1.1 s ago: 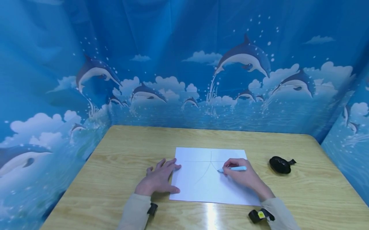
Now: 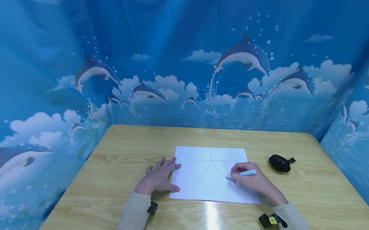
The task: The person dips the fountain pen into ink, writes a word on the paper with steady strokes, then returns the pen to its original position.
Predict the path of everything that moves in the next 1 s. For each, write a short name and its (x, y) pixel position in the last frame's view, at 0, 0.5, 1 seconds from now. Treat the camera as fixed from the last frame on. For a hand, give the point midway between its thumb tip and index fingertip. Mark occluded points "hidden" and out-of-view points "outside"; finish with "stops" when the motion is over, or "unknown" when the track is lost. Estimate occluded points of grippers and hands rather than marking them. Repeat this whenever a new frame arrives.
light blue fountain pen: (242, 174) (255, 167) (286, 159)
right hand: (230, 175) (243, 163) (280, 156)

